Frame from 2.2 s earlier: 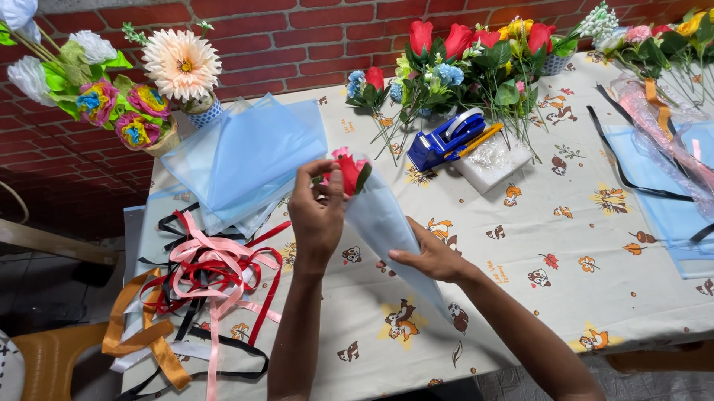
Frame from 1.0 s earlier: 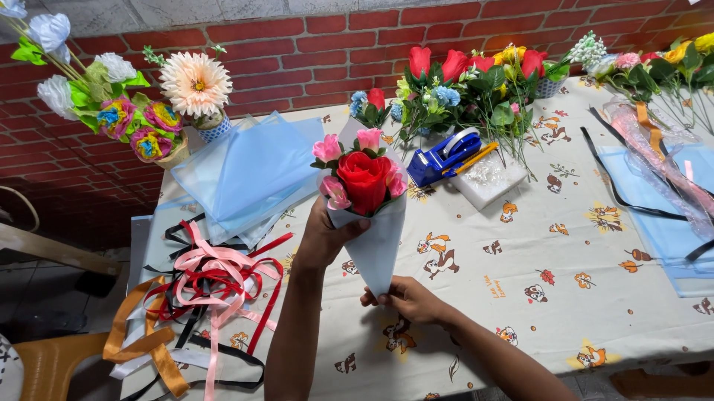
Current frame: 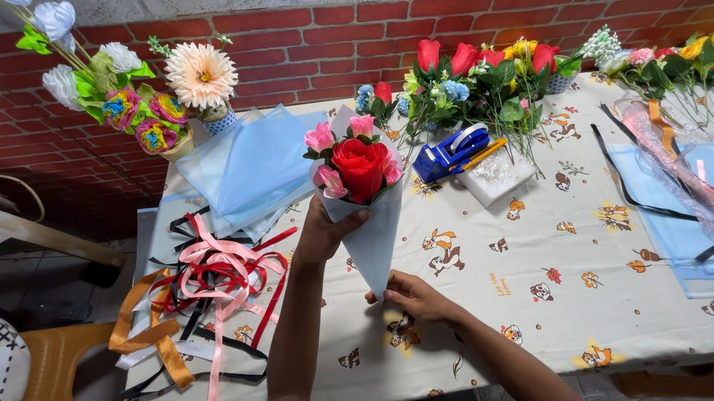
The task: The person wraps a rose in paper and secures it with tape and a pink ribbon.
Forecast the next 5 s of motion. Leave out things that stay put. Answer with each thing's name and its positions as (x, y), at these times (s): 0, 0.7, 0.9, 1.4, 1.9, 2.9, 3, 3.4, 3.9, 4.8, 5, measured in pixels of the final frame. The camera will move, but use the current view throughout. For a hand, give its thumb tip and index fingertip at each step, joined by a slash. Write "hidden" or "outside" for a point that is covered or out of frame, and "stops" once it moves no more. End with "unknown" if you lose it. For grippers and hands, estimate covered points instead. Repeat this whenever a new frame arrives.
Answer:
rose bouquet in blue paper cone: (365, 207) (350, 196) (347, 199) (341, 197) (336, 198) (343, 197) (341, 196) (342, 195) stops
left hand: (373, 208)/(365, 185) (354, 189)/(341, 167) (348, 186)/(336, 166) (348, 183)/(328, 164) (340, 180)/(323, 163) (349, 183)/(330, 164) stops
right hand: (384, 293)/(375, 292) (382, 301)/(374, 291) (384, 296)/(376, 290) (384, 300)/(379, 292) (386, 297)/(382, 278) (388, 288)/(384, 273) (388, 289)/(389, 273) (385, 285)/(389, 278) stops

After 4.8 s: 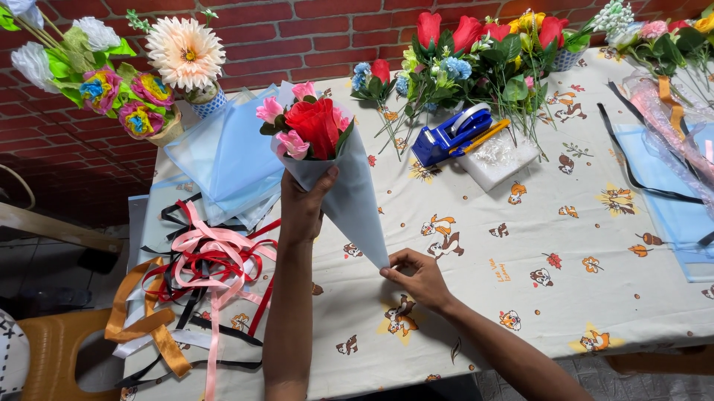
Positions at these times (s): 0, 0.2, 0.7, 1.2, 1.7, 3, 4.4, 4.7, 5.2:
rose bouquet in blue paper cone: (339, 180) (342, 181) (337, 179) (340, 182) (327, 182) (356, 192) (362, 200) (363, 208) (365, 202)
left hand: (341, 167)/(320, 146) (344, 167)/(321, 144) (337, 169)/(315, 148) (341, 172)/(321, 149) (325, 167)/(304, 148) (363, 180)/(347, 156) (353, 169)/(344, 158) (357, 179)/(348, 171) (361, 179)/(341, 164)
right hand: (382, 273)/(387, 267) (385, 269)/(387, 268) (385, 273)/(391, 255) (385, 273)/(385, 272) (380, 282)/(377, 278) (385, 282)/(381, 275) (386, 301)/(377, 293) (385, 313)/(379, 301) (384, 302)/(380, 280)

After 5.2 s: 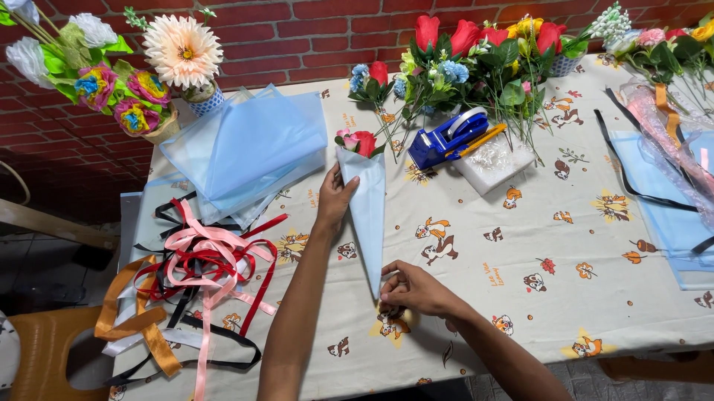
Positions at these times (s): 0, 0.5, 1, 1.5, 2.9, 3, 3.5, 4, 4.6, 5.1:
left hand: (361, 177)/(341, 162) (354, 181)/(335, 161) (361, 187)/(354, 165) (359, 186)/(354, 167) (337, 184)/(332, 168) (332, 188)/(328, 174) (373, 275)/(367, 269) (370, 288)/(372, 271) stops
right hand: (381, 300)/(378, 278) (376, 289)/(383, 261) (367, 292)/(367, 271) (368, 311)/(374, 282) (384, 259)/(380, 249) (382, 263)/(378, 251) (382, 280)/(384, 271) (378, 288)/(382, 263) (374, 291)/(380, 254) (375, 290)/(379, 250)

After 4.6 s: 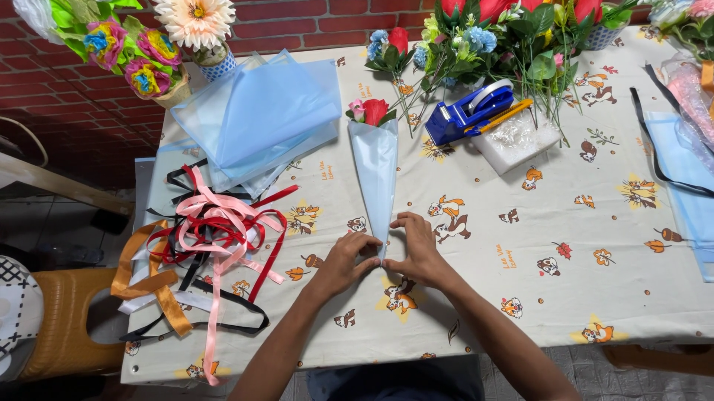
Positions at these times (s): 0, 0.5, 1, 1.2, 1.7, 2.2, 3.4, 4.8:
pink ribbon: hidden hidden hidden hidden hidden hidden (228, 232) (420, 182)
left hand: (380, 261)/(381, 245) (380, 262)/(383, 244) (384, 262)/(383, 242) (384, 260)/(385, 246) (394, 268)/(386, 264) (407, 302)/(399, 266) (256, 247)/(249, 243) (383, 197)/(382, 199)
right hand: (384, 265)/(392, 229) (385, 264)/(391, 224) (385, 262)/(387, 223) (397, 243)/(388, 229) (395, 237)/(388, 228) (396, 237)/(393, 224) (408, 226)/(416, 211) (402, 195)/(396, 178)

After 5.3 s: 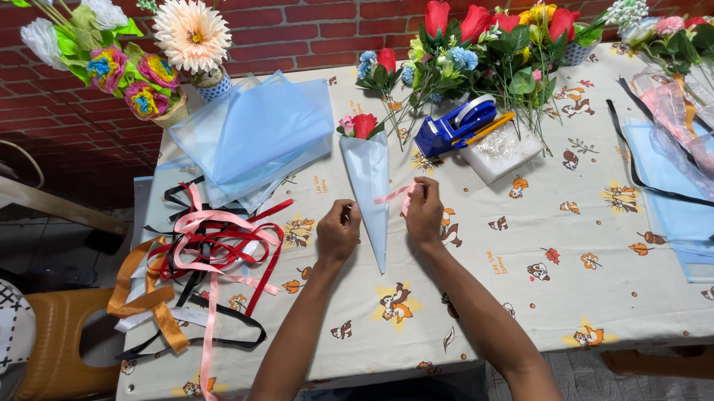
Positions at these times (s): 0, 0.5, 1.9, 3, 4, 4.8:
pink ribbon: (397, 194) (408, 187) (366, 214) (345, 211) (369, 204) (380, 191)
left hand: (354, 206)/(355, 209) (361, 214)/(357, 206) (359, 209)/(358, 202) (292, 196)/(284, 191) (359, 183)/(354, 167) (366, 185)/(359, 160)
right hand: (421, 186)/(417, 181) (381, 202)/(391, 198) (407, 196)/(389, 224) (400, 211)/(399, 204) (392, 177)/(392, 180) (385, 177)/(388, 175)

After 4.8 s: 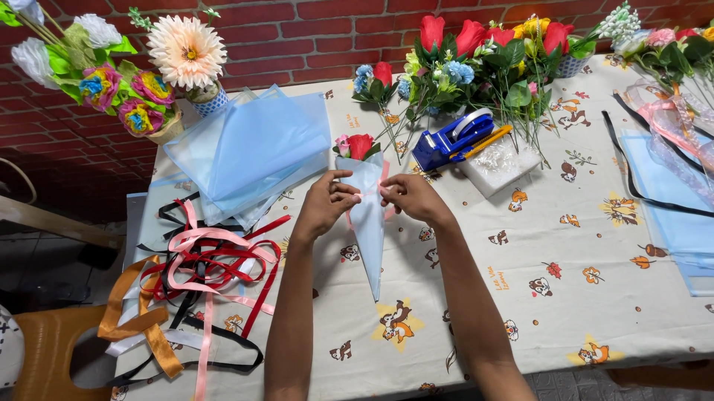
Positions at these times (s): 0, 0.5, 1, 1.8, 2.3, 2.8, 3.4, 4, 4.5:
left hand: (358, 200)/(351, 174) (360, 197)/(354, 177) (372, 193)/(366, 177) (370, 199)/(368, 199) (366, 196)/(362, 196) (367, 199)/(372, 199) stops
right hand: (378, 191)/(381, 189) (388, 193)/(387, 194) (377, 193)/(371, 189) (376, 198)/(380, 200) (380, 198)/(379, 198) (371, 194)/(368, 192) (374, 188)/(373, 186) (381, 185)/(378, 190) (376, 207)/(371, 209)

